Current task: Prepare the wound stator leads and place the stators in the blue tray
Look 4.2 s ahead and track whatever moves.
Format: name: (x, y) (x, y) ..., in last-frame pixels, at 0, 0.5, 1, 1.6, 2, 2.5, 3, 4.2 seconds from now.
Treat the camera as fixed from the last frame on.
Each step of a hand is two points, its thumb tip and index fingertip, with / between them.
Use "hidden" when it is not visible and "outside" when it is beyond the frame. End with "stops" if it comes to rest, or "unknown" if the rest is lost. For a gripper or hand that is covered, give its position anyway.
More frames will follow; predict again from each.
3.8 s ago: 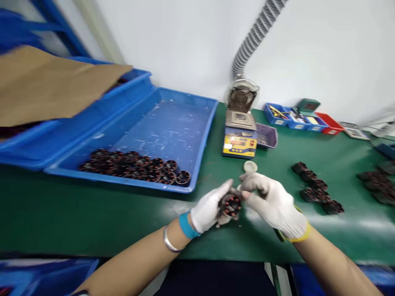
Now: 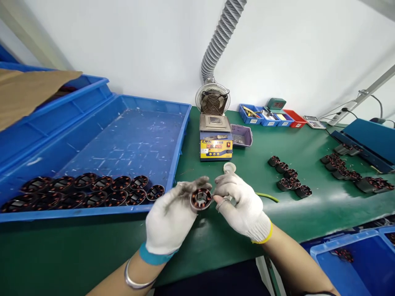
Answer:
black copper-wound stator: (201, 199) (195, 212) (206, 211) (207, 192) (222, 222) (219, 233) (237, 209) (242, 191)
left hand: (189, 183)/(197, 188) (199, 185)/(206, 188) (202, 185)/(217, 202) (198, 195)/(207, 186) (214, 207)/(230, 191) (195, 194)/(210, 190) (211, 199)/(211, 183) (228, 198)/(226, 172)
right hand: (217, 197)/(215, 200) (208, 212)/(207, 211) (211, 208)/(212, 207) (205, 207)/(212, 182) (236, 239)/(208, 219) (234, 236)/(209, 224) (247, 207)/(231, 198) (237, 195)/(243, 183)

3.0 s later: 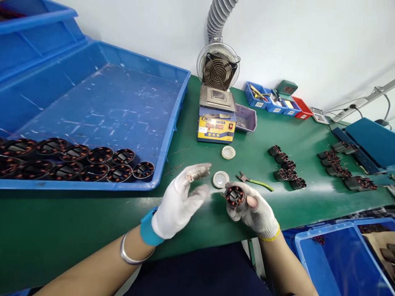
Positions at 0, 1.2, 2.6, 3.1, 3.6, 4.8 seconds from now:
black copper-wound stator: (235, 197) (241, 178) (228, 77) (236, 82) (215, 153) hidden
left hand: (209, 185)/(210, 167) (224, 183)/(225, 157) (226, 171)/(218, 156) (223, 168)/(218, 152) (221, 167)/(216, 159) unknown
right hand: (248, 197)/(229, 185) (235, 182)/(241, 170) (226, 65)/(228, 81) (238, 64)/(233, 79) (217, 162)/(211, 142) (273, 146)/(276, 143)

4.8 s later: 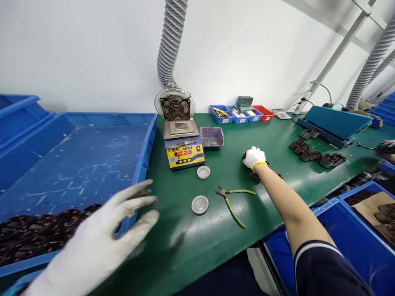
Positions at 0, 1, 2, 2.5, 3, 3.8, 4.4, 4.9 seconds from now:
black copper-wound stator: (246, 157) (176, 211) (159, 222) (164, 219) (171, 212) (171, 213) (168, 213) (171, 232)
right hand: (241, 153)/(243, 149) (176, 200)/(178, 202) unknown

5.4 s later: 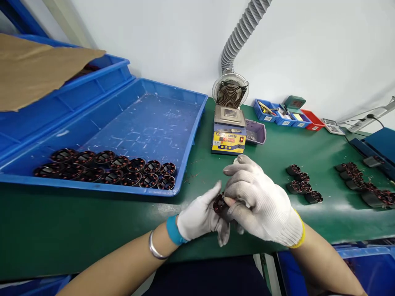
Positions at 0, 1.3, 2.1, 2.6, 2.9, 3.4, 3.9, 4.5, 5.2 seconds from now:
black copper-wound stator: (223, 206) (227, 214) (221, 193) (240, 204) (247, 242) (248, 201) (244, 196) (245, 195) (245, 104)
right hand: (230, 199)/(227, 203) (233, 201)/(230, 203) (264, 184)/(262, 191) (232, 216)/(231, 189) (256, 272)/(223, 220) (253, 204)/(246, 192) (243, 194)/(243, 194) (247, 204)/(249, 188) (241, 110)/(248, 103)

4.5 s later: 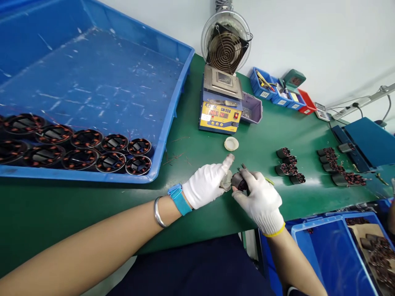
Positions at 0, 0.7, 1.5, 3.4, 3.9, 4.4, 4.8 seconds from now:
black copper-wound stator: (239, 181) (248, 70) hidden hidden (154, 135) stops
black copper-wound stator: (283, 153) hidden hidden (283, 157) (258, 169) (212, 191) (217, 189)
left hand: (225, 182)/(232, 157) (226, 173)/(221, 154) (223, 174)/(222, 153) unknown
right hand: (238, 188)/(242, 171) (243, 75)/(251, 67) unknown

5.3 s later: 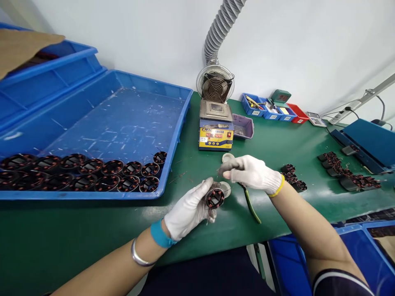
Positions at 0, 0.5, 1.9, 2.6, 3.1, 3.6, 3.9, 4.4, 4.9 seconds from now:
black copper-wound stator: (215, 198) (215, 197) (210, 196) (195, 183) (200, 208) (213, 208) (217, 193) (209, 190) (226, 206)
left hand: (212, 180)/(222, 187) (212, 184)/(214, 189) (202, 173)/(214, 182) (188, 182)/(200, 177) (200, 173)/(206, 186) (208, 178)/(217, 191) (224, 196)/(212, 183) (217, 206)/(200, 191) (224, 211)/(224, 181)
right hand: (225, 174)/(222, 175) (219, 184)/(217, 188) (214, 184)/(214, 189) (215, 196)/(214, 186) (216, 195)/(213, 196) (222, 195)/(217, 198) (237, 191)/(236, 198) (258, 188)/(255, 194) (217, 225)/(223, 196)

